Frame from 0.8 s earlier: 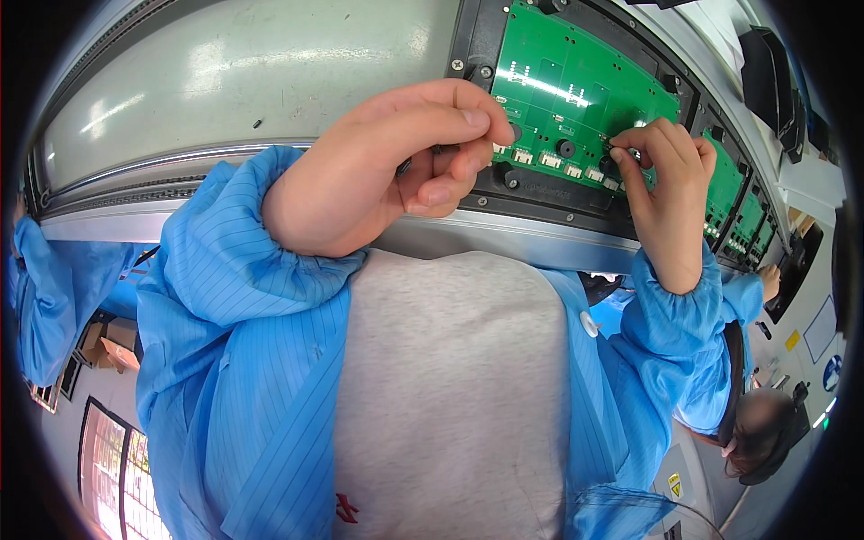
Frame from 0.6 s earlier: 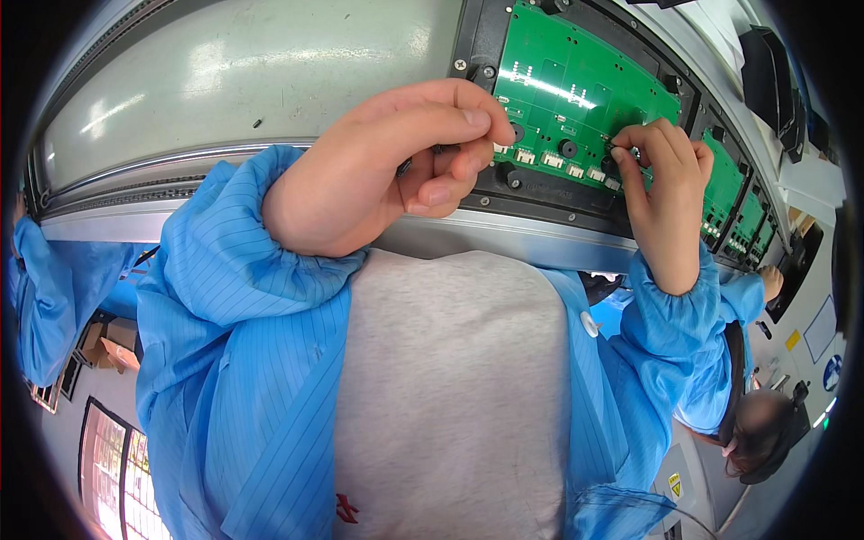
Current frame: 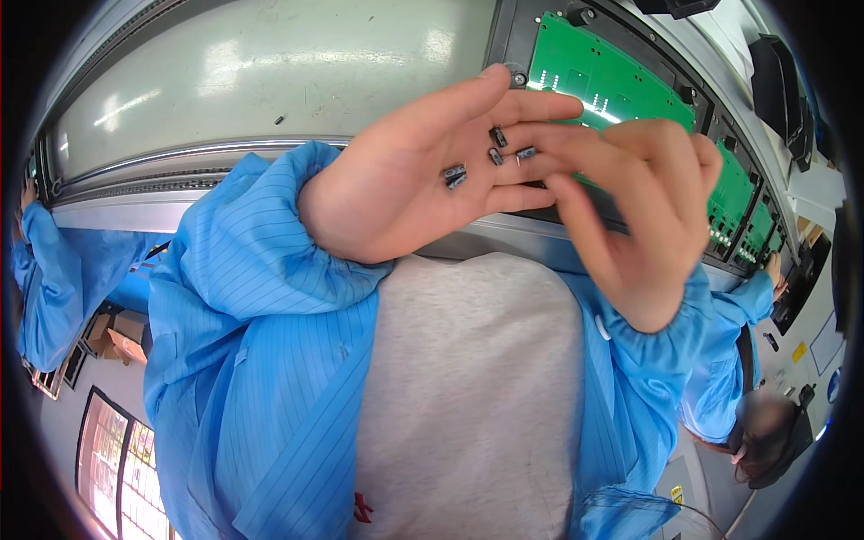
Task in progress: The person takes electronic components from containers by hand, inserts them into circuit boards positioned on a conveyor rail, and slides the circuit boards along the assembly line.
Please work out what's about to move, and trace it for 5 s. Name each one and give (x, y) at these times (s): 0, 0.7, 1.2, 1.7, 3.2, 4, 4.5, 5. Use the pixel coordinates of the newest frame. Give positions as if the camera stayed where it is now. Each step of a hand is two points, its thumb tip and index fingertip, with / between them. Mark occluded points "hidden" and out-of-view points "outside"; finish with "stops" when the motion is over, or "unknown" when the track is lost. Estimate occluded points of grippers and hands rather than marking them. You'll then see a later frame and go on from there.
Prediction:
small black cylindrical capacitor: (525, 154) (554, 187) (610, 139) (597, 142) hidden hidden hidden hidden
small black cylindrical capacitor: hidden hidden hidden hidden (528, 162) (567, 125) stops
left hand: (488, 62)/(579, 110) (539, 198)/(545, 200) (517, 162)/(542, 184) (492, 141)/(530, 168) (503, 137)/(532, 163) (490, 135)/(467, 180) (481, 133)/(454, 181) unknown
right hand: (579, 174)/(581, 161) (565, 203)/(578, 186) (608, 163)/(616, 153) (613, 150)/(614, 144) (534, 178)/(537, 156) (585, 138)/(585, 125) stops

